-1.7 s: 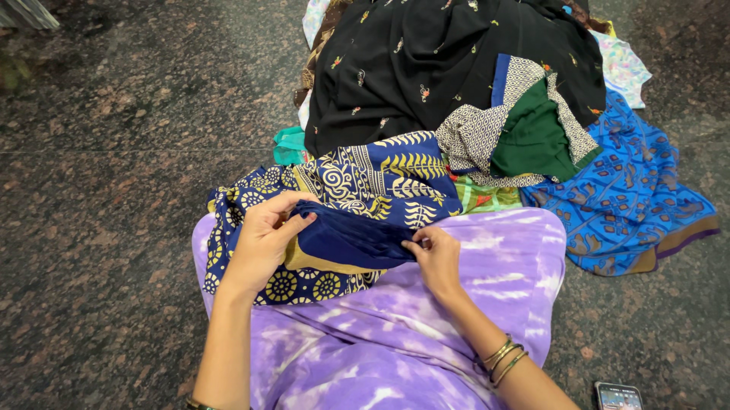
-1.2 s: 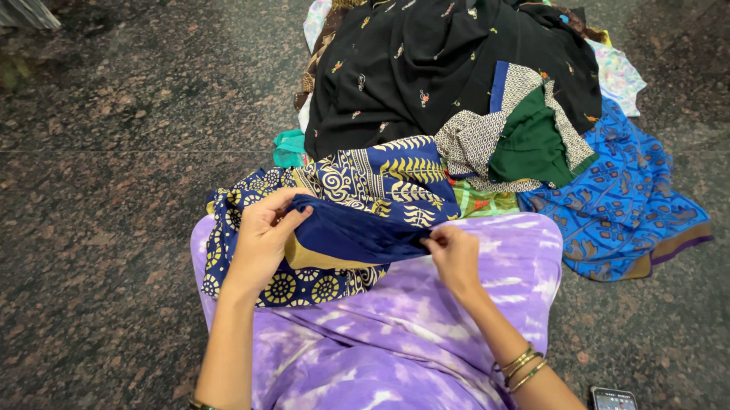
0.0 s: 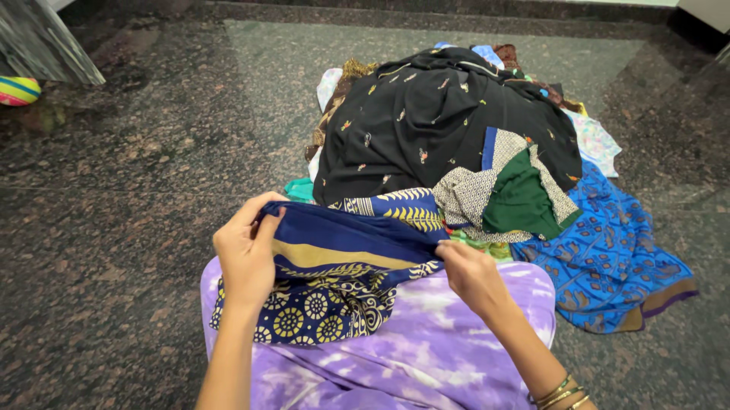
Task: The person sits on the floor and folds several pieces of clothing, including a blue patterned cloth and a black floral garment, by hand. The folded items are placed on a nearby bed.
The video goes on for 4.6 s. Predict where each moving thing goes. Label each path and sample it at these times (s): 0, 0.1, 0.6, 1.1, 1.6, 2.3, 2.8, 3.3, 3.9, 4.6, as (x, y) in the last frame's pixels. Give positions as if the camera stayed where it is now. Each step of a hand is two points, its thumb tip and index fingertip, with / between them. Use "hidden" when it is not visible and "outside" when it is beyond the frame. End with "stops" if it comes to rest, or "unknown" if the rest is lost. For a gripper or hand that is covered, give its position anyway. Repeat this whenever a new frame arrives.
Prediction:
navy cloth with yellow and white leaf print: (336, 268) (336, 266) (336, 128) outside outside outside outside outside (364, 27) (351, 213)
left hand: (278, 211)/(282, 200) (269, 208)/(272, 196) outside unknown
right hand: (446, 260)/(439, 250) (445, 256)/(438, 244) (476, 33)/(495, 30) unknown

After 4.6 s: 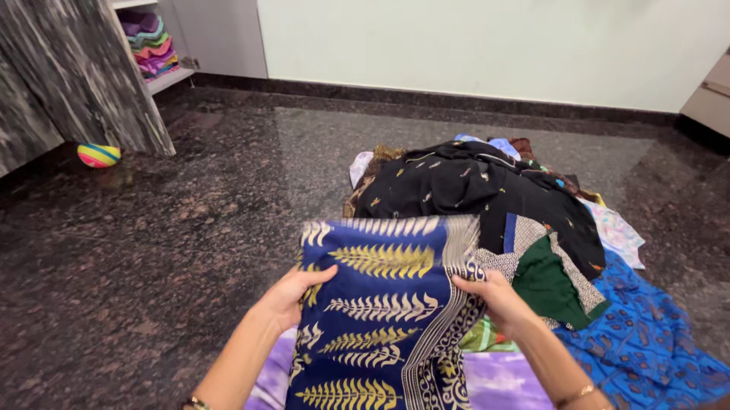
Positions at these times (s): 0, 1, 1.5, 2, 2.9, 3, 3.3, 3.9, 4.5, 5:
navy cloth with yellow and white leaf print: (382, 313) (392, 6) (418, 51) (428, 87) (380, 127) (376, 118) (401, 127) (422, 134) (351, 140) (305, 162)
left hand: (339, 266)/(348, 262) outside outside outside outside outside outside outside outside (194, 16)/(196, 7)
right hand: (453, 274)/(449, 270) outside outside outside outside outside outside outside outside (387, 0)/(384, 10)

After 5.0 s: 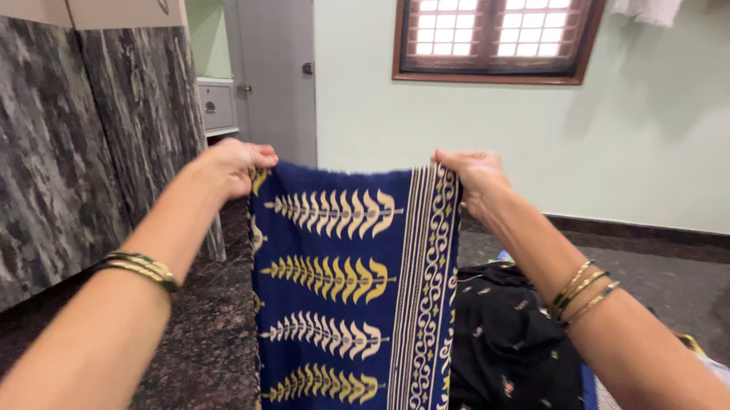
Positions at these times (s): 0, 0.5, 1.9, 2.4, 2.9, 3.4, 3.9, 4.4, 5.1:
navy cloth with yellow and white leaf print: (354, 287) (342, 220) outside outside outside outside outside outside outside
left hand: (272, 158)/(274, 151) (274, 144)/(279, 137) outside outside outside outside outside outside outside
right hand: (439, 152)/(436, 158) (409, 150)/(408, 148) outside (303, 393)/(311, 388) outside outside outside outside outside

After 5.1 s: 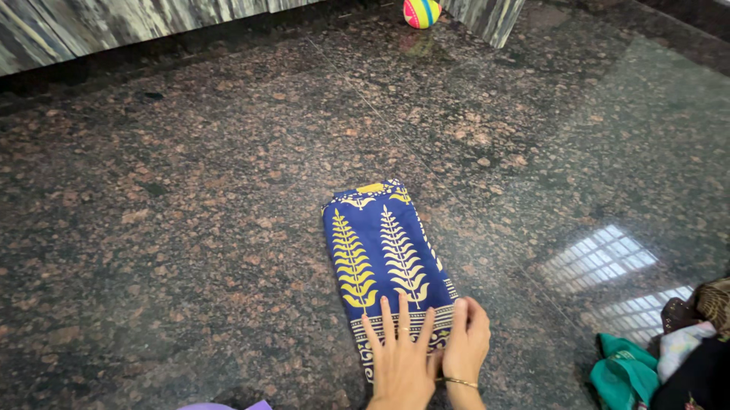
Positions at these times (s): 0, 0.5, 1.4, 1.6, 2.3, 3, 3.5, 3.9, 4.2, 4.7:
navy cloth with yellow and white leaf print: (388, 273) (349, 226) (314, 220) (305, 213) hidden hidden hidden hidden hidden hidden
left hand: (437, 357)/(431, 308) (297, 285)/(316, 272) (310, 284)/(306, 273) (334, 259)/(327, 233) (418, 331)/(422, 297) outside outside outside outside outside
right hand: (453, 304)/(465, 297) (357, 324)/(357, 316) (427, 242)/(419, 231) (373, 225)/(371, 198) (428, 333)/(448, 302) outside outside outside unknown

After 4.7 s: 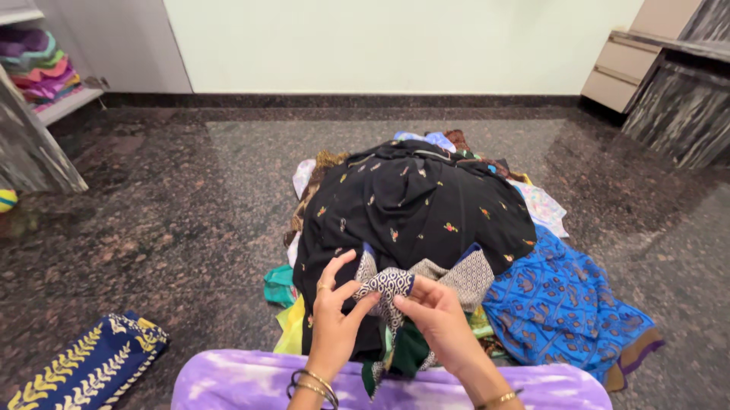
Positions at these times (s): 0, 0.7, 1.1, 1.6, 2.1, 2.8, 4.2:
black-and-white patterned blouse with green lining: (411, 307) (356, 358) (335, 365) (244, 327) (305, 323) (340, 376) (330, 398)
left hand: (376, 297)/(368, 287) (355, 337)/(347, 310) (320, 309)/(328, 304) (112, 296)/(122, 289) (104, 298)/(114, 294) (301, 325)/(300, 318) (353, 331)/(360, 321)
right hand: (395, 299)/(391, 282) (377, 324)/(375, 311) (348, 366)/(352, 346) (450, 284)/(440, 265) (420, 292)/(422, 300) (415, 308)/(404, 311) (384, 333)/(385, 313)

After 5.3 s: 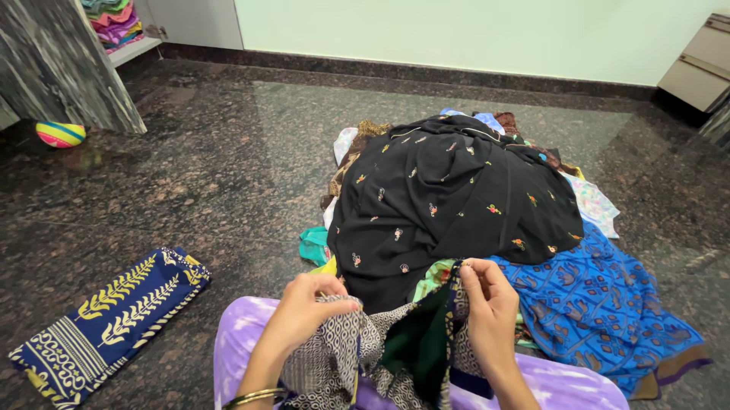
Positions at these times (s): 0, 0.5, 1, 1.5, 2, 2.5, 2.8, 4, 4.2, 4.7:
black-and-white patterned blouse with green lining: (388, 347) (404, 267) (413, 260) (403, 269) (402, 280) (409, 282) (414, 277) (401, 237) (399, 243) (293, 167)
left hand: (354, 306)/(340, 301) (329, 165)/(330, 159) (316, 114)/(317, 126) (338, 148)/(331, 164) (421, 200)/(420, 199) (415, 204)/(420, 187) (399, 225)/(402, 215) (330, 191)/(319, 178) (313, 218)/(327, 181) (221, 120)/(222, 132)
right hand: (466, 268)/(461, 270) (522, 174)/(523, 168) (487, 176)/(481, 180) (485, 178)/(486, 191) (432, 204)/(426, 207) (433, 212)/(437, 201) (434, 207)/(437, 195) (470, 199)/(470, 193) (474, 192)/(472, 190) (361, 168)/(368, 165)

